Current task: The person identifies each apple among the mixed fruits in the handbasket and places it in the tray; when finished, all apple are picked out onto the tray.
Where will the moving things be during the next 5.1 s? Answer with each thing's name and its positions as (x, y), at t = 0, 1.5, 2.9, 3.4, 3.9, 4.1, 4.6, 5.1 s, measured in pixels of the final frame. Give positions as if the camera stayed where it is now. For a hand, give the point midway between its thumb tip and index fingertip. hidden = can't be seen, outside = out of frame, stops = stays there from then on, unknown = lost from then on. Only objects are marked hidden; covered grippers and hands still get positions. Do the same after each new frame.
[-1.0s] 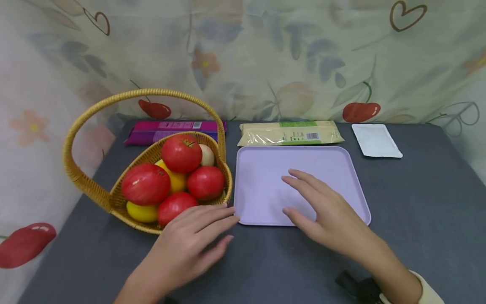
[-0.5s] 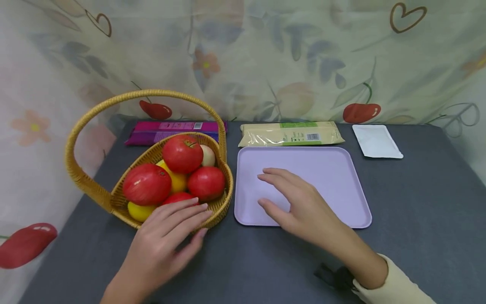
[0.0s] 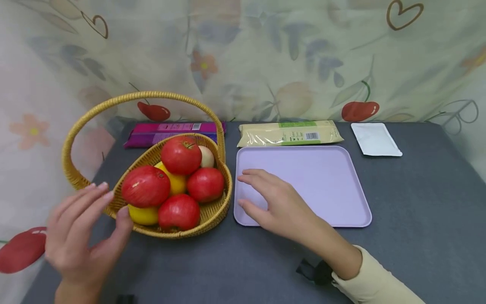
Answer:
red apple: (181, 155) (181, 155) (181, 154) (180, 156) (185, 156) (184, 156) (183, 158) (184, 169)
left hand: (123, 202) (116, 195) stops
right hand: (239, 190) (214, 185) (183, 153) (183, 154) (188, 154) (188, 154) (186, 157) (187, 170)

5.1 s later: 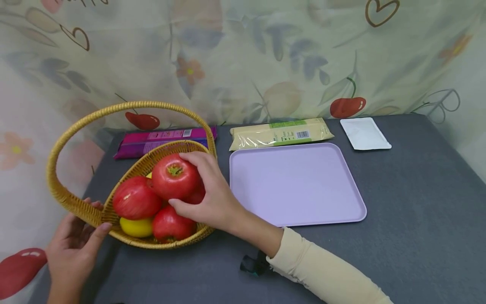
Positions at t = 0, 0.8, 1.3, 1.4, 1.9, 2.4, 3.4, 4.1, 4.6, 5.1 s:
red apple: (175, 177) (206, 190) (244, 150) (245, 148) (247, 146) (242, 153) stops
right hand: (178, 178) (212, 192) (249, 150) (250, 147) (253, 142) (247, 151) (250, 148) (208, 170) (151, 194) (134, 200)

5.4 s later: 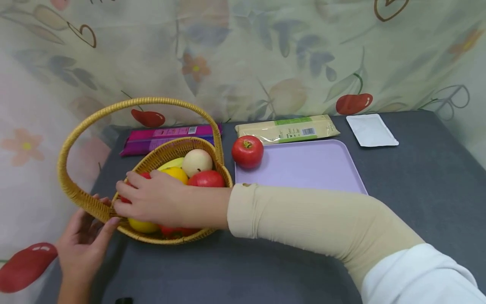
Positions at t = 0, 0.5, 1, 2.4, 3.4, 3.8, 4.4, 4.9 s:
red apple: (141, 193) (148, 192) (155, 192) (182, 187) (200, 188) (211, 186) (224, 181) (239, 173)
right hand: (136, 209) (129, 209) (148, 196) (181, 186) (198, 183) (209, 181) (220, 178) (235, 169)

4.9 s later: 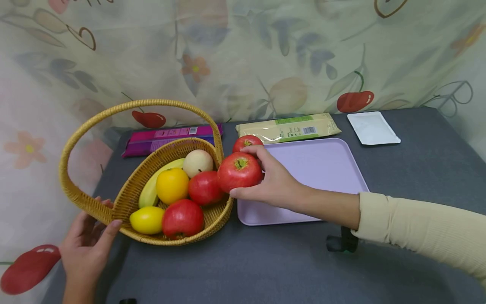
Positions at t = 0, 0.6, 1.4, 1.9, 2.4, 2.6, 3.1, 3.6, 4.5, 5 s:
red apple: (240, 173) (266, 146) (283, 141) (281, 147) stops
right hand: (236, 169) (263, 143) (280, 138) (278, 146) (278, 147) (278, 147) (272, 141) (234, 171) (192, 182) (192, 187)

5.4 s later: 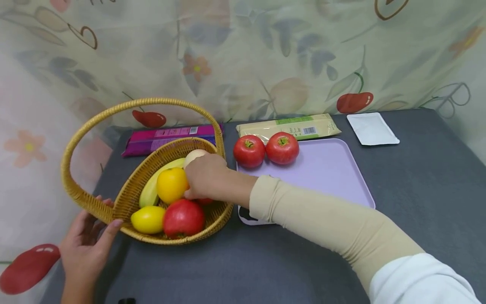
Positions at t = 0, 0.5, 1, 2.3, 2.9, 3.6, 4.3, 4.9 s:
red apple: (205, 195) (201, 187) (183, 186) (198, 193) (215, 185) (254, 165) (304, 142) (318, 145)
right hand: (193, 186) (193, 183) (182, 184) (195, 191) (212, 184) (249, 164) (300, 138) (315, 139)

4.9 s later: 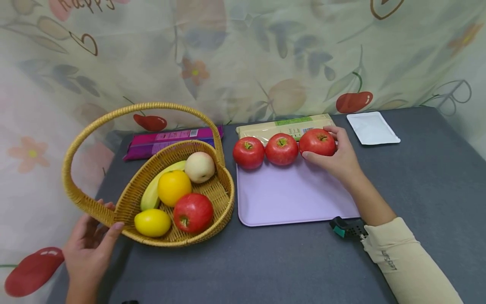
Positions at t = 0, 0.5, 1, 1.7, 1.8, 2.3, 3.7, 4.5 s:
right hand: (314, 139) (313, 144) (315, 143) (301, 140) (288, 145) (212, 197) (193, 213) (185, 212)

